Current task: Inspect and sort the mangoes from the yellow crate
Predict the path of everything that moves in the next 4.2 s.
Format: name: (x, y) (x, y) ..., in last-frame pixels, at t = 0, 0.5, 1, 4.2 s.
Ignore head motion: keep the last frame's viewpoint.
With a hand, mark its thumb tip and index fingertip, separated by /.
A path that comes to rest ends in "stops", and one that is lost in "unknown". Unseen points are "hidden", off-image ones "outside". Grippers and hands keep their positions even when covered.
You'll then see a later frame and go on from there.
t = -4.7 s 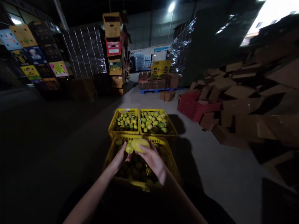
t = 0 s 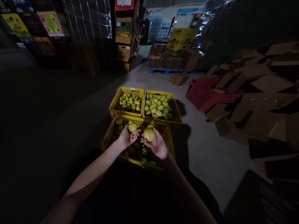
large yellow-green mango: (149, 134) (149, 132) (152, 128) hidden
small yellow-green mango: (133, 128) (140, 128) (137, 125) hidden
left hand: (130, 124)/(138, 127) (142, 128)/(140, 126) (135, 124)/(136, 123) (124, 145)/(120, 142)
right hand: (152, 129)/(146, 130) (148, 132)/(149, 126) (153, 133)/(155, 125) (150, 153)/(151, 150)

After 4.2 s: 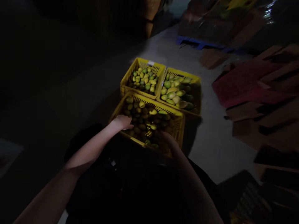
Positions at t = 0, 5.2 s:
right hand: (155, 136)/(157, 134) (234, 142)/(236, 143)

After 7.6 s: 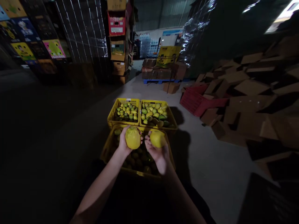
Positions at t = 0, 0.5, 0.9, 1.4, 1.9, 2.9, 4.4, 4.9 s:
smooth oval yellow mango: (157, 139) (154, 140) (152, 133) (148, 130) (150, 133) (151, 137) (152, 129) (138, 128)
large wrinkled yellow mango: (133, 138) (133, 140) (132, 134) (127, 131) (126, 131) (132, 135) (127, 133) (130, 135)
left hand: (130, 126)/(137, 130) (130, 128)/(136, 133) (127, 124)/(133, 124) (121, 127)/(126, 125) (121, 124)/(127, 124) (128, 124)/(132, 127) (125, 124)/(133, 119) unknown
right hand: (158, 132)/(155, 132) (158, 128)/(156, 132) (156, 128)/(155, 127) (154, 123)/(148, 126) (157, 124)/(150, 126) (156, 128)/(150, 129) (160, 125)/(154, 122) (125, 140)/(130, 126)

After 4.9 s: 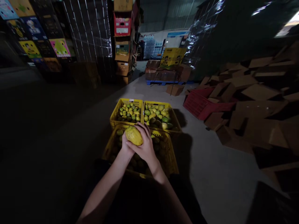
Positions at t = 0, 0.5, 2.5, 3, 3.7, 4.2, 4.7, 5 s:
smooth oval yellow mango: (142, 129) (129, 127) (134, 131) (132, 131) stops
large wrinkled yellow mango: (134, 136) (153, 133) (145, 135) (145, 135) (152, 135) stops
right hand: (129, 141)/(134, 126) (159, 128)/(154, 126) (150, 129)/(146, 129) (148, 129)/(142, 129) (157, 128)/(152, 127) stops

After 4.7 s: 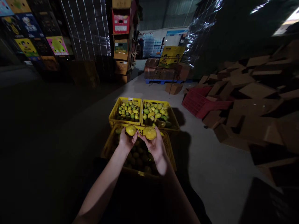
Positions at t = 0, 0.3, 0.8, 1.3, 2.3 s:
smooth oval yellow mango: (131, 130) (130, 129) (132, 131) (133, 124) (138, 125)
left hand: (126, 127)/(133, 127) (125, 127)/(132, 126) (128, 129)/(135, 129) (135, 123)/(133, 122) (134, 126)/(133, 123)
right hand: (155, 127)/(149, 126) (154, 128)/(150, 127) (155, 128)/(151, 129) (151, 131)/(157, 125) (157, 134)/(158, 125)

